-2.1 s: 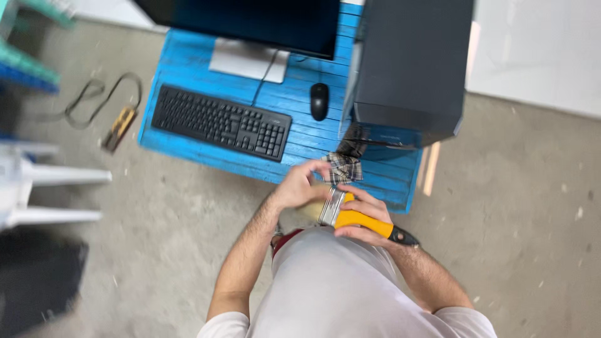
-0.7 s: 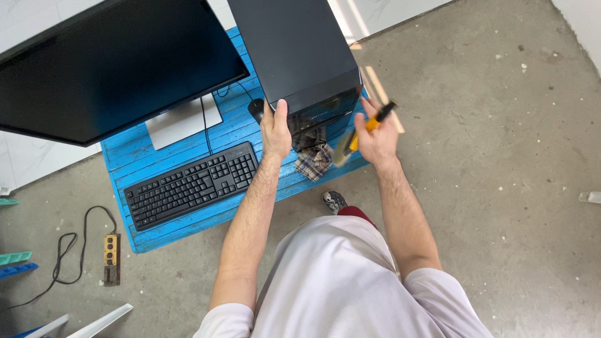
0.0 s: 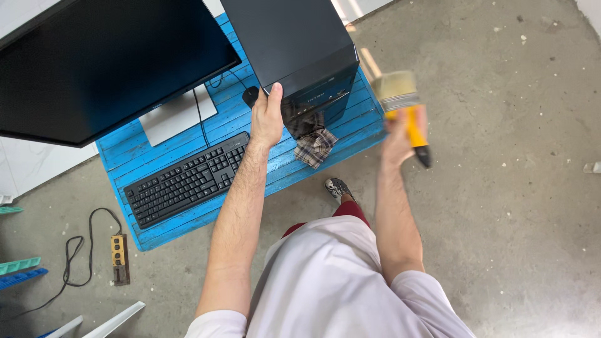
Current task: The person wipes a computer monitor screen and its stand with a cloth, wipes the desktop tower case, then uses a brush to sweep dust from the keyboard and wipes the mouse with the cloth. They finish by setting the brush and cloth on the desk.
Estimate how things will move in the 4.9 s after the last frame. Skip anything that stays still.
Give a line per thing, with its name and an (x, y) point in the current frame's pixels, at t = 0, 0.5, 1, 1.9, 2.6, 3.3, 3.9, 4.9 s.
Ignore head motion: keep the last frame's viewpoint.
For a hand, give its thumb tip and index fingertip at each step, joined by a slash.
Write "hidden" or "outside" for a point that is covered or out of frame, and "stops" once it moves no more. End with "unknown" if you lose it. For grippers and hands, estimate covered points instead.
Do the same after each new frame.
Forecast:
paintbrush with yellow and black handle: (404, 113) (365, 126) (363, 131) (389, 117) (400, 116) (317, 157) (273, 201) (245, 157)
left hand: (275, 85)/(275, 78) (276, 88)/(278, 81) (275, 87)/(278, 82) (276, 86)/(276, 78) (278, 85)/(274, 73) (287, 89)/(271, 75) (256, 223)/(255, 212) (149, 215)/(150, 214)
right hand: (395, 113)/(408, 107) (363, 130)/(376, 116) (362, 132)/(381, 112) (361, 132)/(365, 126) (388, 121)/(393, 118) (314, 164)/(316, 160) (268, 207)/(259, 192) (238, 166)/(243, 158)

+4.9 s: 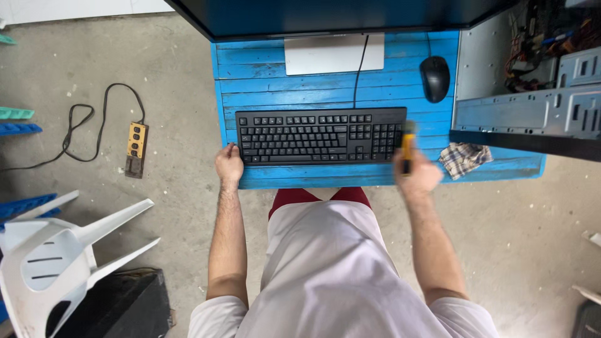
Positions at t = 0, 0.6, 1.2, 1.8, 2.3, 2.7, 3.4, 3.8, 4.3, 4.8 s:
paintbrush with yellow and black handle: (408, 146) (402, 140) (413, 135) (424, 134) (313, 145) (334, 147) (274, 158) (266, 138) (277, 154) (296, 152)
left hand: (236, 145)/(234, 142) (240, 146)/(243, 147) (242, 152)/(244, 153) (244, 153)/(246, 154) (244, 153)/(244, 152) (245, 152)/(245, 152) (250, 153)/(248, 151) (253, 152)/(252, 148) (252, 152)/(250, 150) (283, 171)/(265, 133)
right hand: (394, 152)/(403, 145) (388, 144)/(396, 140) (400, 133)/(413, 128) (412, 131)/(423, 123) (317, 152)/(321, 142) (330, 159)/(335, 154) (275, 167)/(274, 152) (263, 141)/(264, 128) (280, 154)/(274, 142) (300, 159)/(290, 147)

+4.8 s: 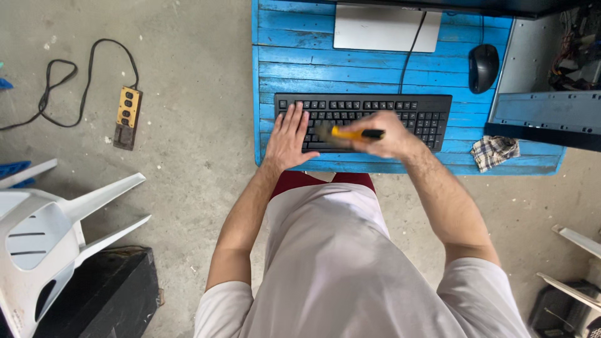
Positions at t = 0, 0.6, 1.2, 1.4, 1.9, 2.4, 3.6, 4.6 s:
paintbrush with yellow and black handle: (346, 134) (363, 138) (385, 133) (399, 133) (443, 121) (461, 118) (364, 118) (310, 106)
left hand: (316, 153)/(302, 111) (314, 156)/(309, 102) (312, 155)/(310, 100) (326, 158)/(330, 103) (343, 156)/(353, 101) (343, 156)/(353, 102) (289, 156)/(292, 101) (284, 156)/(278, 100)
right hand: (350, 142)/(340, 128) (370, 142)/(361, 129) (393, 136)/(384, 124) (402, 141)/(395, 127) (438, 139)/(432, 123) (460, 129)/(458, 117) (367, 131)/(358, 118) (312, 127)/(302, 113)

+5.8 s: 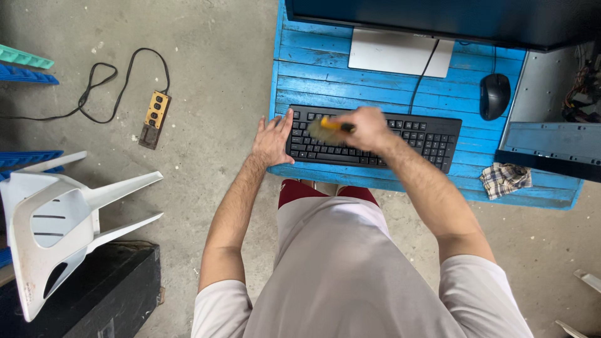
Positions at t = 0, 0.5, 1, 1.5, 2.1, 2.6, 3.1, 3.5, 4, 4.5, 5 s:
paintbrush with yellow and black handle: (330, 127) (376, 140) (409, 139) (440, 162) (438, 162) (421, 125) (350, 146) (336, 125) (306, 147) (312, 103) (341, 150)
left hand: (293, 165)/(290, 110) (316, 169)/(329, 117) (333, 170)/(355, 121) (349, 172)/(375, 124) (349, 170)/(376, 123) (321, 172)/(335, 119) (294, 166)/(290, 113) (297, 166)/(280, 125) (301, 165)/(286, 137) (300, 165)/(287, 136) (304, 166)/(307, 116)
right hand: (334, 137)/(328, 123) (378, 150)/(371, 136) (407, 154)/(403, 139) (449, 170)/(445, 153) (446, 167)/(442, 152) (414, 143)/(410, 128) (360, 151)/(354, 138) (339, 140)/(332, 127) (317, 148)/(308, 136) (308, 124)/(304, 110) (352, 152)/(344, 140)

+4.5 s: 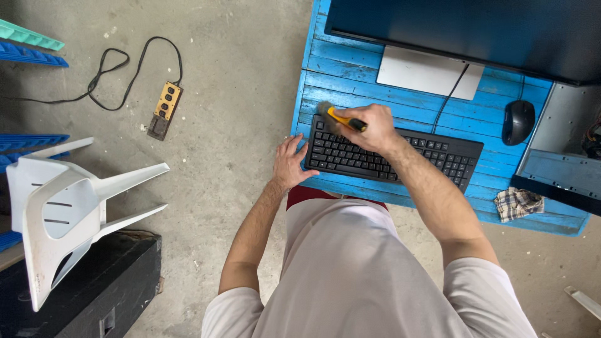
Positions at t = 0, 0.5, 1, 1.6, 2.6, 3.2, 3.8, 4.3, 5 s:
paintbrush with yellow and black handle: (339, 117) (363, 166) (403, 143) (445, 158) (462, 176) (421, 161) (388, 142) (350, 147) (333, 131)
left hand: (316, 174)/(306, 144) (322, 176)/(329, 127) (322, 174)/(341, 127) (356, 184)/(380, 138) (370, 185)/(392, 137) (342, 180)/(359, 131) (312, 174)/(327, 124) (307, 173)/(316, 124) (308, 172)/(310, 122)
right hand: (334, 139)/(330, 124) (374, 168)/(367, 156) (399, 162)/(393, 146) (439, 178)/(434, 162) (459, 188)/(456, 172) (420, 176)/(413, 162) (383, 161)/(376, 147) (355, 157)/(350, 144) (333, 146)/(328, 132)

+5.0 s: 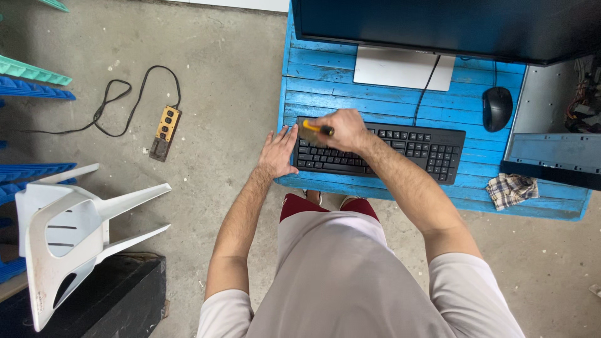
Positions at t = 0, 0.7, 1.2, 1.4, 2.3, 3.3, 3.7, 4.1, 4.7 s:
paintbrush with yellow and black handle: (314, 130) (435, 157) (330, 150) (419, 153) (445, 170) (450, 185) (323, 163) (430, 171) (307, 143)
left hand: (297, 174)/(294, 125) (314, 177)/(320, 127) (315, 179)/(296, 129) (309, 181)/(293, 135) (305, 172)/(289, 145) (299, 170)/(294, 143) stops
right hand: (315, 144)/(310, 131) (426, 164)/(437, 156) (332, 160)/(337, 149) (416, 157)/(424, 150) (440, 172)/(447, 164) (440, 185)/(451, 179) (319, 170)/(328, 161) (427, 174)/(435, 166) (308, 153)/(313, 140)

